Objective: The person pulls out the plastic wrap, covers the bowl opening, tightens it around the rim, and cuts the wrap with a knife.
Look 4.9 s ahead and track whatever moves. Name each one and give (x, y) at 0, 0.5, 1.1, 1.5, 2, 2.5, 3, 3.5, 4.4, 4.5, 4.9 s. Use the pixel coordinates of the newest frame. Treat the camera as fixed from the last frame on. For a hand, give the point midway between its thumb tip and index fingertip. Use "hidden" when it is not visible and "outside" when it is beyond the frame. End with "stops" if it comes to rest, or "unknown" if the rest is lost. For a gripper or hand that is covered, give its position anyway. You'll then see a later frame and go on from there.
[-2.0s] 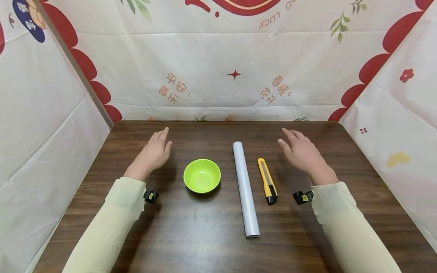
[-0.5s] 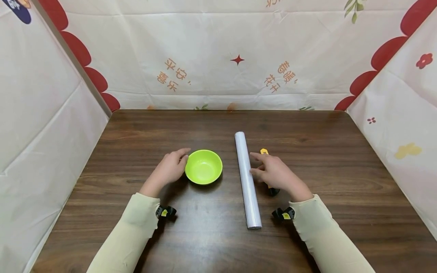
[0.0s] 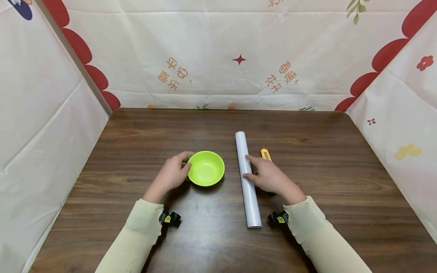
green plastic bowl: (206, 168) (205, 171) (207, 173) (210, 175) (217, 174) stops
roll of plastic wrap: (247, 178) (246, 177) (240, 159) (229, 149) (219, 145) (211, 150) (210, 149) (210, 148) stops
left hand: (200, 158) (200, 160) (201, 161) (205, 162) (210, 162) (210, 162) (203, 157) (178, 146) (181, 143) stops
right hand: (252, 165) (249, 164) (243, 150) (233, 144) (221, 143) (214, 146) (217, 145) (217, 143) (253, 129) (256, 137) (257, 148)

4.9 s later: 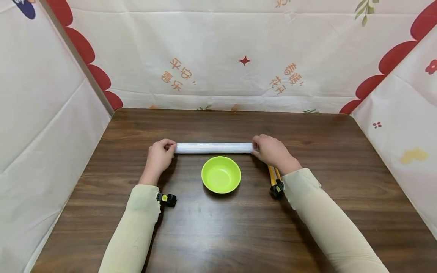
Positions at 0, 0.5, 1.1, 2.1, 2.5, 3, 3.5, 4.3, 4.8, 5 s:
left hand: (183, 144) (183, 144) (182, 144) (181, 141) (182, 138) (182, 136) (181, 136) (179, 136) (180, 136) (183, 133)
right hand: (261, 151) (260, 148) (262, 145) (262, 144) (264, 141) (261, 143) (260, 144) (261, 143) (256, 141) (257, 145)

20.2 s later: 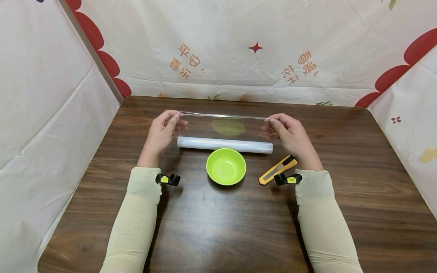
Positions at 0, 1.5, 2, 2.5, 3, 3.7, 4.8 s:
left hand: (188, 116) (185, 155) (183, 169) (183, 175) (191, 176) (185, 176) (183, 110)
right hand: (276, 121) (275, 166) (268, 181) (268, 183) (262, 183) (266, 182) (270, 118)

